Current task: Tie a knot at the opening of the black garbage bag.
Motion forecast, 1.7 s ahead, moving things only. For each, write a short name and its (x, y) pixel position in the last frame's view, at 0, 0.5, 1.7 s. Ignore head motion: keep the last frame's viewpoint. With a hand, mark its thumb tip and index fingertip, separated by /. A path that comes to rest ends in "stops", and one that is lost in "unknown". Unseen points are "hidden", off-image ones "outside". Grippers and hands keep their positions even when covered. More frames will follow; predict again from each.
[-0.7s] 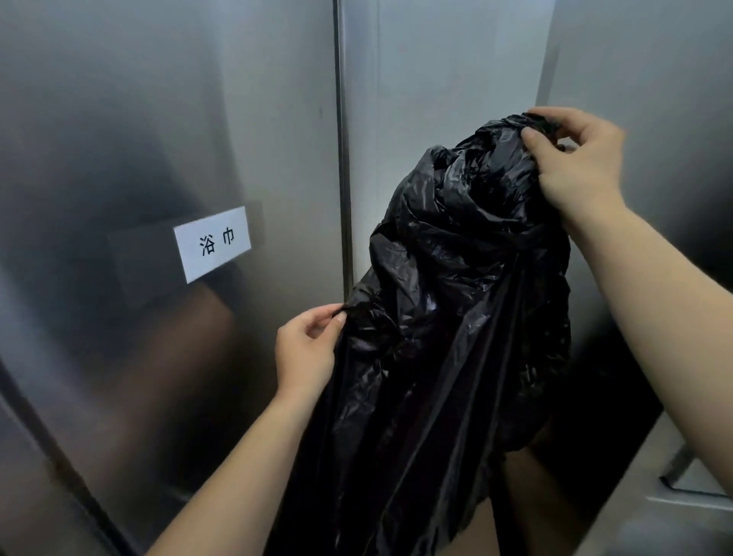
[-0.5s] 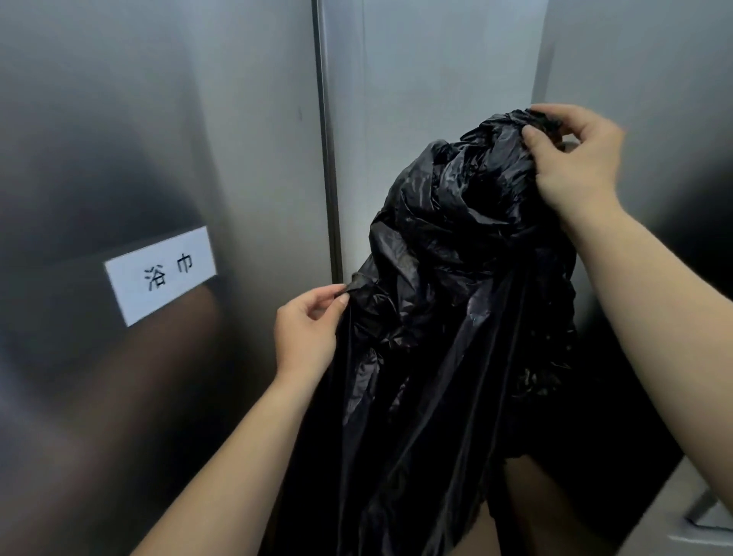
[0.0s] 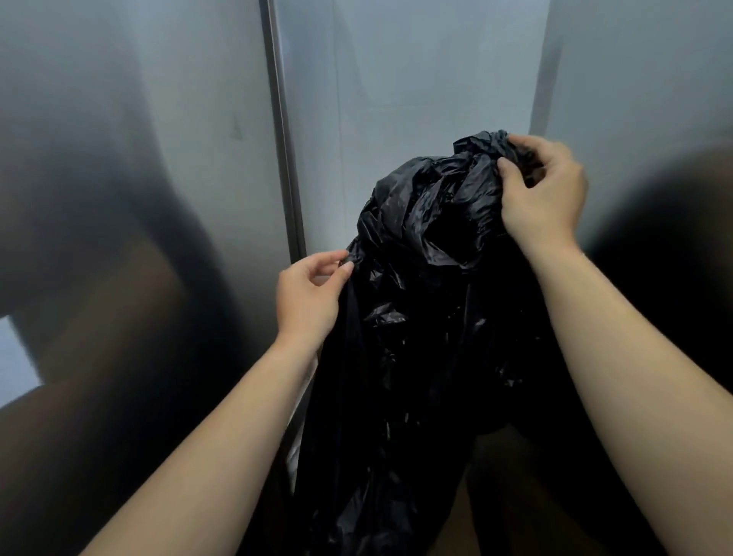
black garbage bag: (418, 332) (402, 389) (397, 454)
left hand: (351, 262)/(350, 256) (358, 370)/(358, 361) (368, 408)/(359, 398)
right hand: (502, 158)/(506, 137) (460, 291)/(461, 279) (407, 391)/(421, 367)

